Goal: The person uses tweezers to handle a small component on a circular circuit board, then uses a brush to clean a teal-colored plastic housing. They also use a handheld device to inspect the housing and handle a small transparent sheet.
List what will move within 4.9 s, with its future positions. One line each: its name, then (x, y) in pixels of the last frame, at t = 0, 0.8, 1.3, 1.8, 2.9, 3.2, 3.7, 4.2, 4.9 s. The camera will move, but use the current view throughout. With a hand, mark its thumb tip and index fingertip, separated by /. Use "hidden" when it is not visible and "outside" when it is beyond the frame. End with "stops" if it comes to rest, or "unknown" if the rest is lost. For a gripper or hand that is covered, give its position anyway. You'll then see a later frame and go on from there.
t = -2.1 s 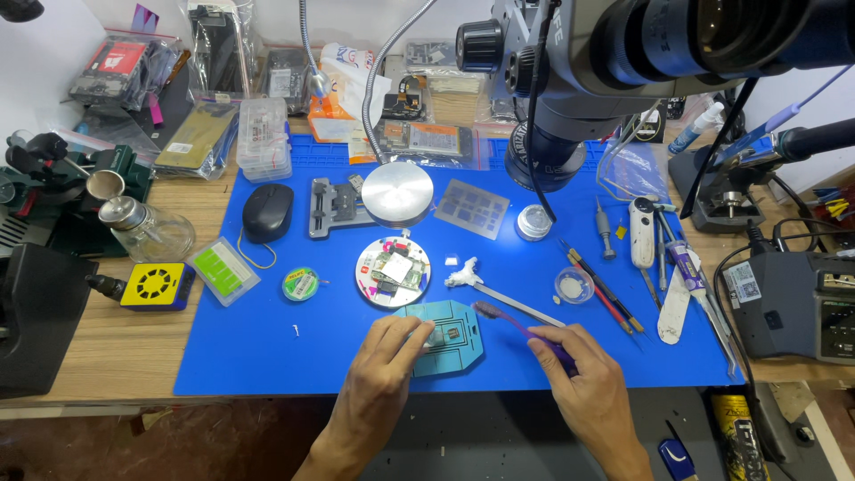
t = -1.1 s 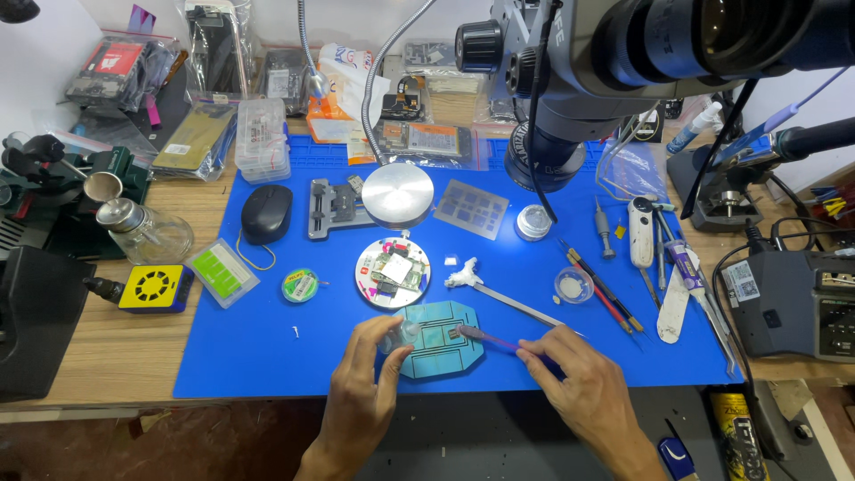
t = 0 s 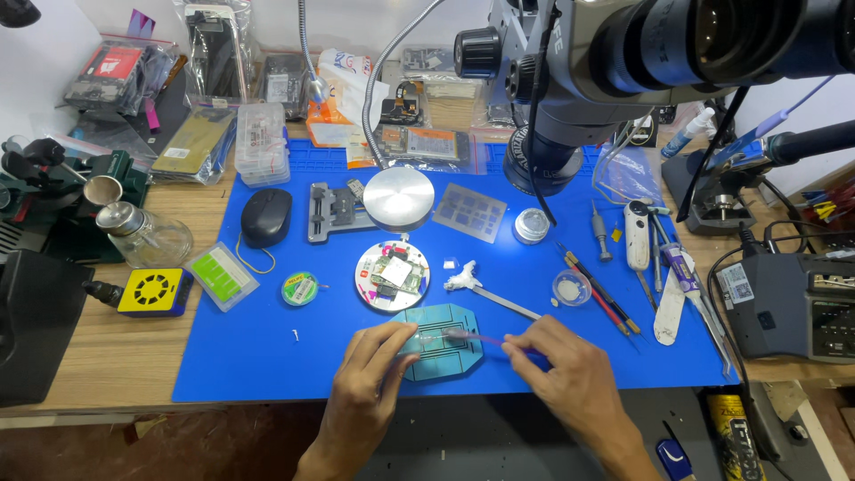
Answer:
purple toothbrush: (505, 345) (549, 339) (546, 342) (518, 350) (535, 347) (530, 347) (533, 344) (506, 346) (521, 338)
small clear bottle: (417, 343) (429, 342) (436, 341) (427, 340) (372, 325) (371, 324) (367, 324) (367, 323) (380, 333)
left hand: (415, 360)/(414, 324) (423, 357)/(429, 324) (423, 360)/(437, 323) (426, 350)/(429, 316) (379, 339)/(376, 305) (378, 337)/(373, 304) (376, 337)/(371, 305) (376, 337)/(369, 305) (391, 347)/(387, 309)
right hand: (508, 350)/(510, 358) (552, 346)/(555, 351) (547, 352)/(546, 349) (519, 357)/(518, 351) (539, 352)/(548, 361) (534, 354)/(538, 359) (538, 352)/(542, 355) (508, 353)/(509, 354) (523, 350)/(523, 343)

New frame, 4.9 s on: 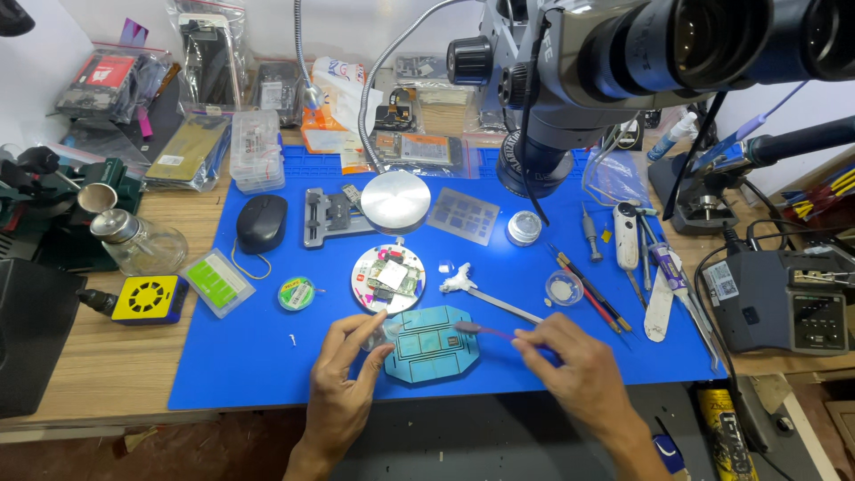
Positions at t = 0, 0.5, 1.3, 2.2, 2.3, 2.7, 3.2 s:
purple toothbrush: (516, 338) (547, 340) (531, 344) (534, 347) (514, 342) (497, 346) (477, 343)
small clear bottle: (377, 335) (423, 343) (427, 345) (382, 329) (375, 327) (349, 319) (324, 318)
left hand: (388, 349)/(383, 312) (422, 357)/(426, 327) (425, 356)/(434, 328) (389, 343)/(384, 312) (381, 340)/(378, 310) (361, 332)/(347, 298) (336, 323)/(326, 304)
right hand: (517, 349)/(517, 343) (548, 349)/(546, 342) (532, 354)/(532, 342) (535, 353)/(539, 352) (515, 353)/(514, 345) (504, 353)/(507, 350) (461, 364)/(477, 317)

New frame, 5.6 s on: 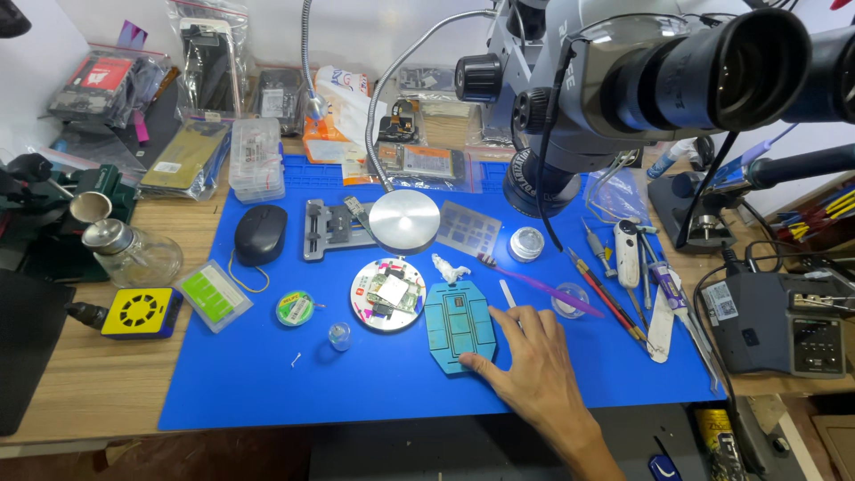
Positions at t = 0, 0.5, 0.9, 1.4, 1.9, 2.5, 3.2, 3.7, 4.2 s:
teal octagonal plastic holder: (460, 326) (458, 329) (457, 325) (478, 332) (420, 284) (411, 264) (411, 263) (416, 269) (441, 309)
white handheld magnifier: (627, 254) (627, 254) (627, 254) (627, 254) (627, 254) (627, 254) (627, 254) (627, 254) (630, 234)
right hand: (462, 356)/(489, 306) (446, 381)/(486, 283) (445, 380)/(485, 275) (467, 379)/(504, 278) (424, 339)/(452, 242) (425, 311)/(455, 231) (428, 309)/(462, 223) (427, 320)/(462, 232) (613, 245)/(624, 238)

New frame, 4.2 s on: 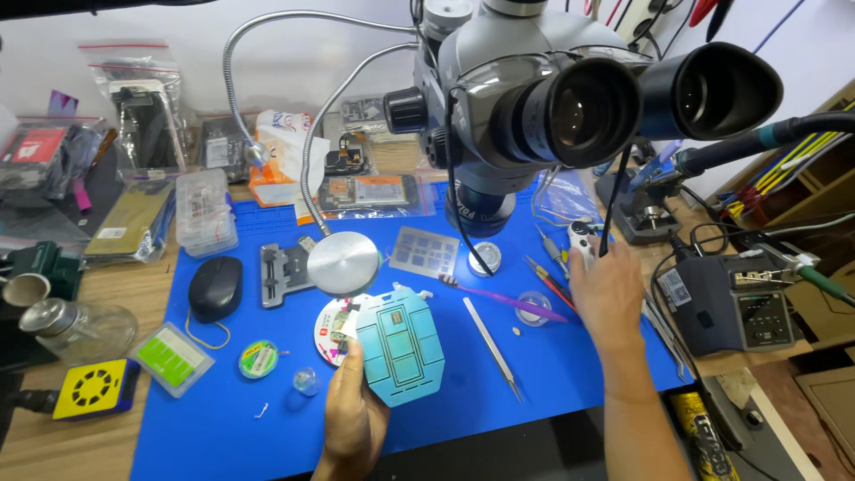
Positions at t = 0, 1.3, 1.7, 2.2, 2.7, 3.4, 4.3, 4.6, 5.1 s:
teal octagonal plastic holder: (399, 347) (377, 356) stops
white handheld magnifier: (583, 242) (407, 354) stops
left hand: (355, 344)/(388, 317) (365, 369)/(351, 326) stops
right hand: (568, 254)/(579, 245) (410, 371)/(409, 335) stops

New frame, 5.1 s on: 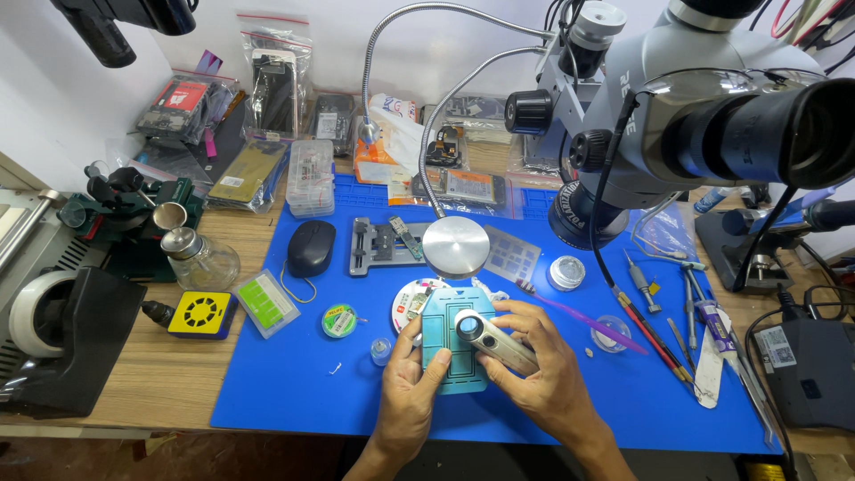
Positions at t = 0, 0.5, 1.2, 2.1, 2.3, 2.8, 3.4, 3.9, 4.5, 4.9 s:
teal octagonal plastic holder: (456, 341) (455, 340) (456, 340) (455, 340) (455, 340) (455, 339) (456, 341) (458, 340) (498, 389) (502, 394)
white handheld magnifier: (496, 342) (495, 340) (497, 339) (494, 341) (492, 342) (492, 342) (495, 339) (499, 337) (654, 305) (642, 305)
left hand: (447, 351)/(435, 307) (446, 352)/(433, 308) (447, 352)/(432, 307) (446, 352)/(432, 309) (446, 352)/(432, 308) (446, 352)/(432, 309) (447, 353)/(432, 309) (447, 353)/(435, 309) (482, 373)/(479, 347) (490, 378)/(486, 342)
right hand: (482, 360)/(492, 327) (482, 358)/(491, 325) (484, 357)/(494, 322) (481, 359)/(490, 326) (480, 361)/(488, 325) (480, 360)/(489, 325) (481, 356)/(491, 323) (488, 351)/(498, 316) (643, 306)/(657, 296) (617, 304)/(626, 280)

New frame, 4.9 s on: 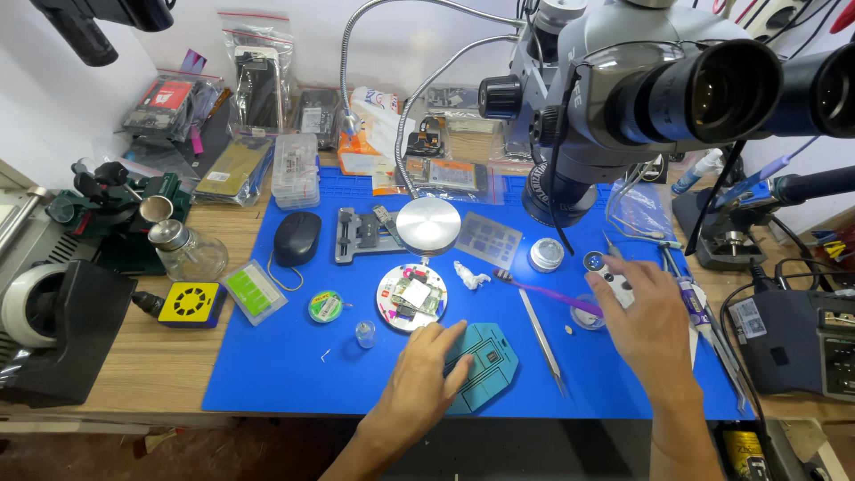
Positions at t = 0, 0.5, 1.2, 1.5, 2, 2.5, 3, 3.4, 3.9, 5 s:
teal octagonal plastic holder: (476, 367) (471, 370) (450, 367) stops
small clear bottle: (365, 334) (365, 334) (365, 334) (365, 334) (292, 337) stops
thin translucent stencil sheet: (489, 240) (483, 236) (483, 237) (477, 238) (491, 272) (443, 341) (387, 312) (398, 320) (469, 275) (574, 321)
left hand: (470, 358)/(467, 324) (480, 400)/(455, 337) (401, 376)/(375, 379) (380, 348)/(353, 322) (303, 345)/(285, 321) (427, 339)/(435, 318) (368, 319)/(387, 299) (387, 332)/(395, 337) (357, 343)/(368, 366) (448, 314)/(405, 268)
right hand: (590, 282)/(600, 259) (477, 259)/(505, 220) (497, 231)/(500, 218) (502, 239)/(481, 224) (525, 284)/(520, 272) (483, 325)/(476, 324) (435, 359)/(454, 297) (424, 323)/(424, 320) (496, 286)/(497, 306) (611, 315)/(606, 325)

